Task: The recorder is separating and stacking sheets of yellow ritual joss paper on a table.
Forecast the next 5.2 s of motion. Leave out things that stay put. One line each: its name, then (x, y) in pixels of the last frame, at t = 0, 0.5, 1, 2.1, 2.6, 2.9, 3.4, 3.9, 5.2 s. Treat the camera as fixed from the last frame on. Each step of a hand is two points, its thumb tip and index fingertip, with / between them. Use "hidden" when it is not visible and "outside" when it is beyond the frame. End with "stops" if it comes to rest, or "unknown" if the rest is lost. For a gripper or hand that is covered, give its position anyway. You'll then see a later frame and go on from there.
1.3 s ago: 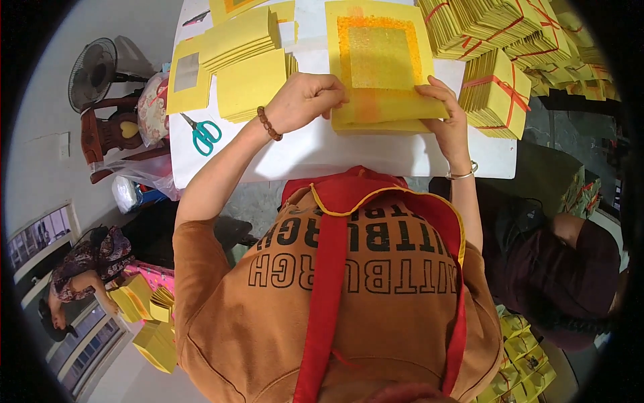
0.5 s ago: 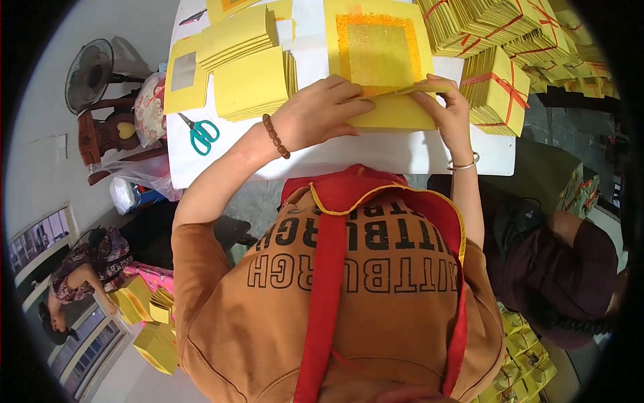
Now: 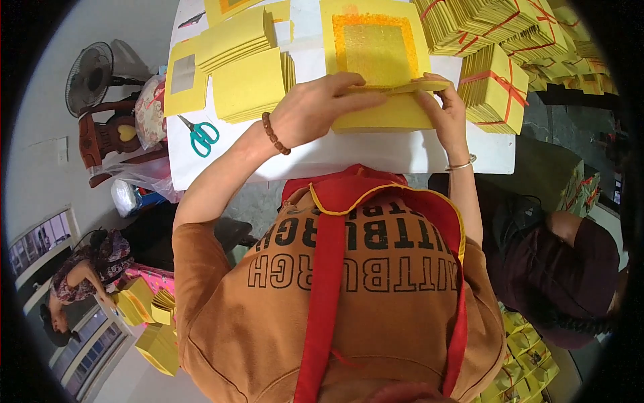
bunch of yellow joss paper sheets: (374, 55) (374, 55) (375, 55) (375, 50) (379, 91) (384, 58) (380, 54) (384, 52) (357, 54)
left hand: (344, 109)/(361, 94) (348, 122)/(360, 108) (348, 110)/(349, 105) (333, 90)/(349, 61) (328, 118)/(345, 105) (342, 71)/(339, 65) (337, 71)/(324, 34) (362, 59)/(375, 25) (362, 76)/(377, 50)
right hand: (417, 97)/(419, 81) (421, 95)/(420, 81) (457, 108)/(426, 80) (419, 99)/(421, 85) (421, 124)/(416, 108) (413, 97)/(411, 82) (415, 85)/(420, 67) (417, 85)/(421, 71) (452, 105)/(462, 70)

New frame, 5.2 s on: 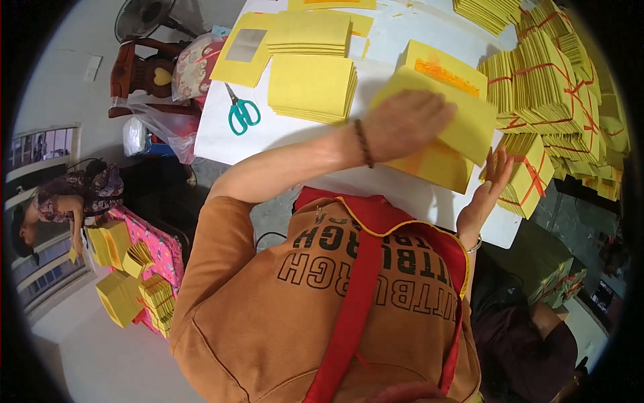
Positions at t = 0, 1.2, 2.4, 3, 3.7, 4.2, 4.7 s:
bunch of yellow joss paper sheets: (439, 116) (317, 95) (316, 84) stops
bunch of yellow joss paper sheets: (443, 73) (443, 73) (437, 108) (435, 108) (434, 108) (435, 104) (427, 135)
left hand: (422, 126)/(444, 108) (306, 120)/(326, 89) (399, 160)/(404, 148) (404, 140)/(398, 138) (402, 135)/(399, 135) (386, 126)/(415, 118) (386, 143)/(397, 137)
right hand: (487, 181)/(506, 152) (455, 170)/(455, 155) (469, 167)/(458, 152) (462, 169)/(459, 154) (445, 170)/(456, 156) (455, 161)/(462, 151) (449, 178)/(450, 168)

